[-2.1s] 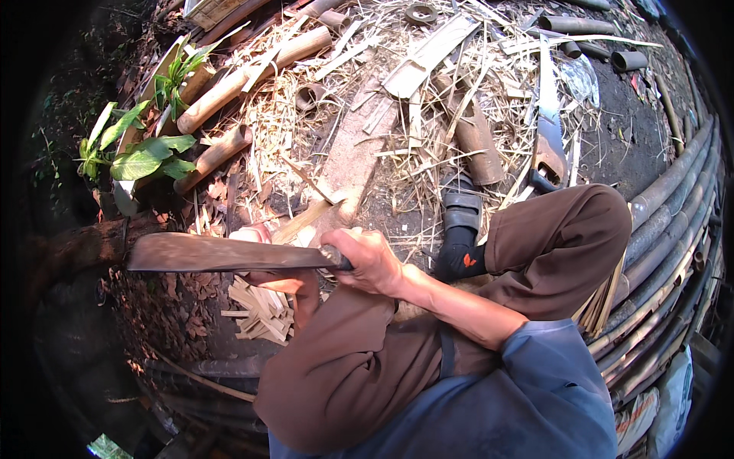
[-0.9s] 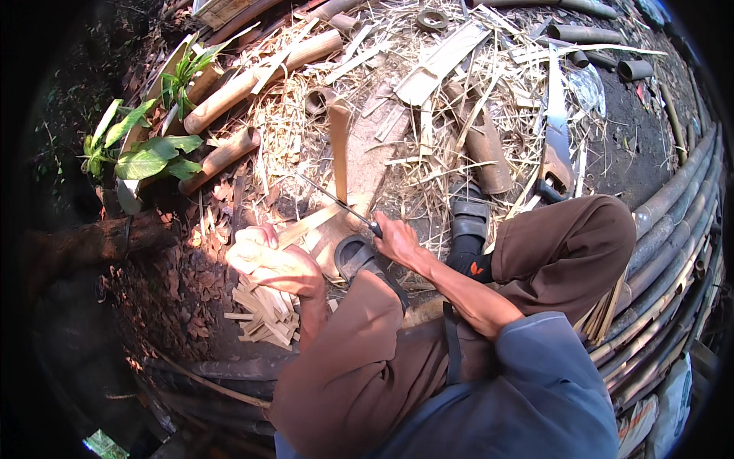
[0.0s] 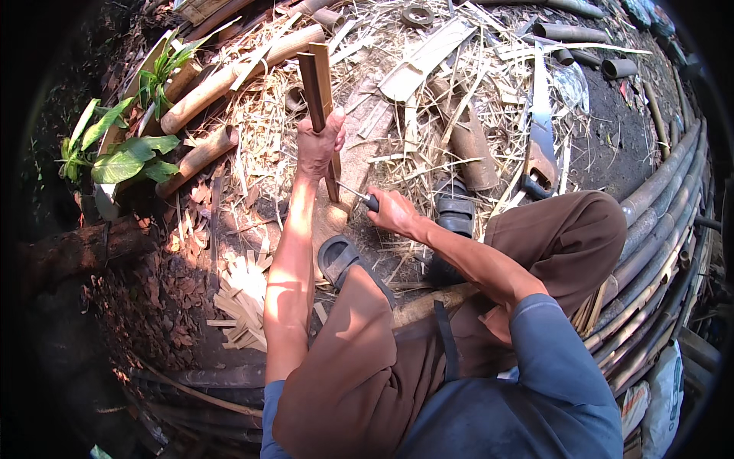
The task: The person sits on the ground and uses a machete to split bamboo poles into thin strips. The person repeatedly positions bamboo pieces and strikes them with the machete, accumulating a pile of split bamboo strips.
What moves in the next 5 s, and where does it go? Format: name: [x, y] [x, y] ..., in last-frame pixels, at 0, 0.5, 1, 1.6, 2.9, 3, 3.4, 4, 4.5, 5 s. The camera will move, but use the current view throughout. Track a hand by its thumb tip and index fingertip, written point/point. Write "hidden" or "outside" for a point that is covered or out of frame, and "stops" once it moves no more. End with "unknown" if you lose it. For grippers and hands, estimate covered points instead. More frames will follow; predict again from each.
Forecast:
machete with black handle: [347, 189] [342, 201] [337, 201] [330, 209] [345, 211] [343, 211] [352, 237] stops
narrow pale bamboo strip: [318, 120] [289, 167] [279, 171] [249, 232] [258, 214] [255, 210] [230, 236] [256, 204] [248, 210] [248, 210]
wide pale bamboo strip: [327, 115] [294, 149] [290, 144] [284, 166] [384, 128] [366, 130] [351, 128] [365, 125] [246, 213] [225, 219]
left hand: [343, 110]/[342, 129] [308, 150]/[311, 166] [290, 148]/[294, 148] [216, 226]/[229, 219] [230, 205]/[242, 199] [226, 200]/[238, 194] [186, 230]/[196, 219] [281, 218]/[275, 208] [242, 162]/[262, 150] [229, 176]/[255, 164]
right hand: [370, 213]/[371, 200] [367, 218]/[369, 206] [363, 225]/[363, 215] [348, 238]/[349, 228] [370, 244]/[372, 232] [369, 235]/[377, 224] [337, 156]/[337, 147] [346, 147]/[352, 142] [352, 228]/[341, 207] [339, 242]/[335, 248]

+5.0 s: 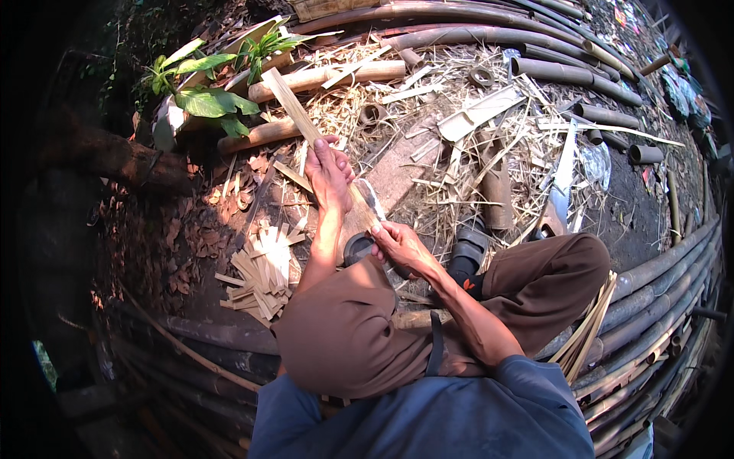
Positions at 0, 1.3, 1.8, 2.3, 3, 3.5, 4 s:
machete with black handle: [377, 210] [377, 210] [377, 210] [389, 223] [378, 215] [396, 213] [389, 216]
wide pale bamboo strip: [323, 151] [316, 166] [343, 184] [303, 205] [318, 214] [322, 210] [325, 207]
left hand: [318, 139]/[337, 141] [320, 163]/[338, 162] [362, 183]/[369, 181] [304, 205]/[304, 213] [331, 212]/[321, 214] [341, 202]/[332, 206] [337, 202]/[327, 206]
right hand: [375, 226]/[368, 233] [368, 218]/[373, 234] [401, 229]/[402, 227] [402, 256]/[410, 244] [394, 246]/[407, 245] [405, 235]/[414, 239] [398, 243]/[409, 244]

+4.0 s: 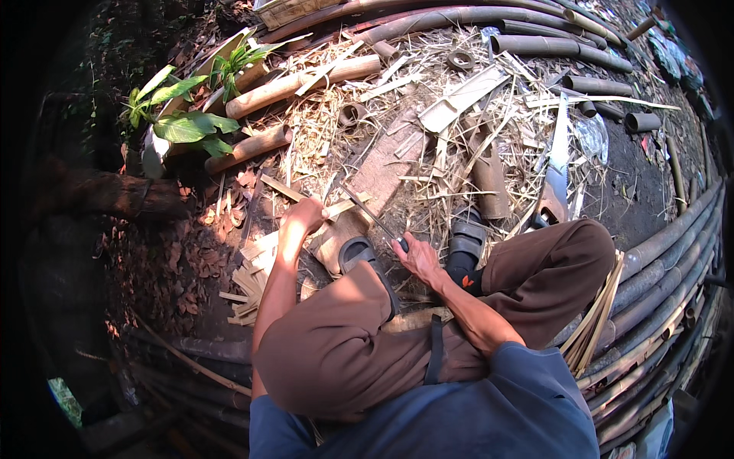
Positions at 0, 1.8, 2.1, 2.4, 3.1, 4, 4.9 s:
machete with black handle: [376, 219] [381, 239] stops
narrow pale bamboo strip: [292, 194] [292, 194] [292, 194] [292, 194] [294, 217] [310, 213] [368, 331]
wide pale bamboo strip: [307, 221] [321, 236] [334, 239] [270, 272] [276, 226] [288, 197] [296, 434]
left hand: [324, 211]/[315, 216] [316, 241]/[310, 245] [318, 245]/[320, 250] [273, 274]/[268, 264] [277, 215]/[278, 212] [302, 219]/[303, 213] [290, 432]/[290, 433]
right hand: [390, 245]/[403, 244] [386, 203]/[390, 200] [408, 179]/[404, 193] [354, 208]/[364, 208] [354, 253]/[362, 261] [297, 176]/[305, 190] [480, 223]/[487, 223]

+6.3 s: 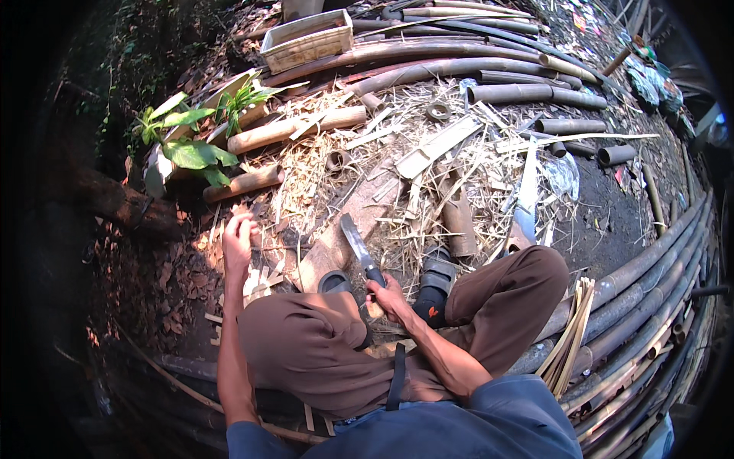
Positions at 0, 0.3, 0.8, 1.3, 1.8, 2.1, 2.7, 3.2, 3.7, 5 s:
machete with black handle: [362, 252] [376, 244] [372, 244] [375, 242] [360, 218] [287, 184] [275, 191] [265, 180] [268, 177] [326, 217]
large split bamboo section: [438, 147] [451, 145] [429, 152] [336, 123] [314, 192] [318, 197] [321, 208] [319, 214] [313, 209] [337, 192]
left hand: [252, 223]/[256, 218] [422, 165]/[419, 158] [411, 153]/[405, 159] [330, 129]/[312, 118] [319, 183]/[315, 181] [326, 190]/[321, 183] [330, 205]/[321, 193] [334, 213]/[329, 201] [305, 205]/[295, 184] [305, 136]/[300, 121]
right hand: [371, 281]/[375, 277] [361, 281]/[366, 277] [358, 286]/[360, 286] [376, 277]/[378, 277] [392, 267]/[400, 255] [366, 239]/[368, 218] [356, 242]/[358, 224] [347, 231]/[347, 213] [340, 229]/[342, 210] [359, 236]/[366, 228]

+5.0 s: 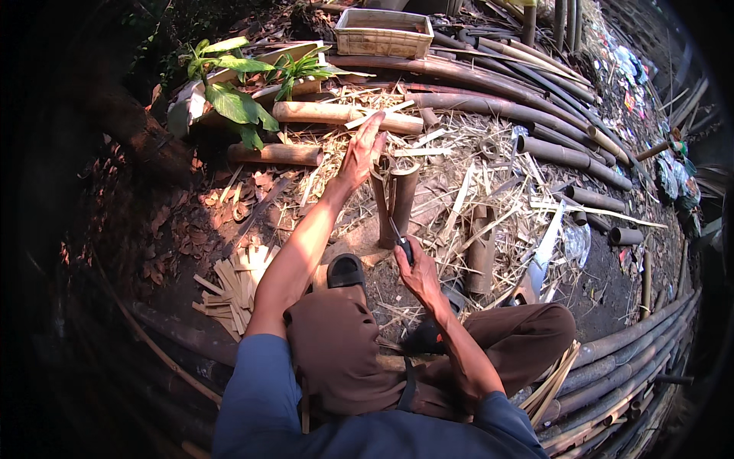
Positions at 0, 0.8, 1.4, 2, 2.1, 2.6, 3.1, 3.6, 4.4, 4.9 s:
machete with black handle: [395, 229] [451, 188] [391, 218] [388, 221] [392, 226] [383, 226] [417, 237] [410, 172] [397, 176] [400, 225]
large split bamboo section: [401, 204] [468, 176] [406, 177] [387, 181] [396, 178] [390, 189] [454, 198] stops
narrow brown bamboo slat: [381, 209] [452, 173] [381, 182] [361, 190] [371, 187] [363, 203] [356, 194] [387, 209] [388, 218] [384, 211]
left hand: [378, 134]/[378, 117] [271, 249]/[286, 244] [277, 271]/[290, 267] [306, 234]/[294, 217] [324, 200]/[288, 179] [364, 168]/[358, 164] [359, 154]/[345, 157] [394, 203]/[391, 192] [343, 143]/[343, 122] [374, 135]/[395, 138]
right hand: [398, 250]/[404, 243] [450, 212]/[444, 225] [395, 240]/[403, 243] [394, 259]/[401, 267] [394, 259]/[400, 267] [391, 263]/[398, 272] [418, 270]/[421, 279] [429, 242]/[424, 234] [423, 245]/[424, 235] [409, 243]/[411, 245]

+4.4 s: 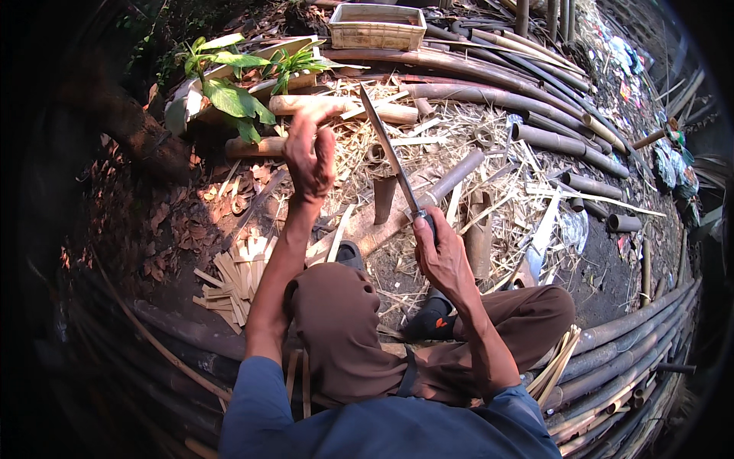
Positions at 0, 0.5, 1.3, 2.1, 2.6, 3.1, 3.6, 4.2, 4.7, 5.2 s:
machete with black handle: [392, 158] [396, 209] [394, 215] [411, 200] [408, 154] [407, 157] [399, 226] [428, 128] [433, 113] [420, 157]
narrow brown bamboo slat: [384, 199] [381, 196] [377, 199] [375, 176] [393, 188] [402, 190] [400, 194] [459, 118] [498, 146] [475, 179]
left hand: [340, 124]/[340, 106] [370, 121]/[390, 124] [383, 171]/[378, 178] [377, 147]/[372, 138] [397, 188]/[400, 179] [377, 181]/[374, 157] [409, 173]/[413, 168] [310, 189]/[316, 185] [293, 249]/[299, 243] [327, 191]/[326, 178]
right hand: [420, 224]/[421, 216] [406, 226]/[408, 229] [399, 254]/[400, 259] [423, 239]/[416, 252] [432, 218]/[425, 228] [426, 215]/[426, 225] [408, 242]/[410, 246] [435, 195]/[429, 207] [421, 198]/[413, 202] [415, 218]/[410, 225]

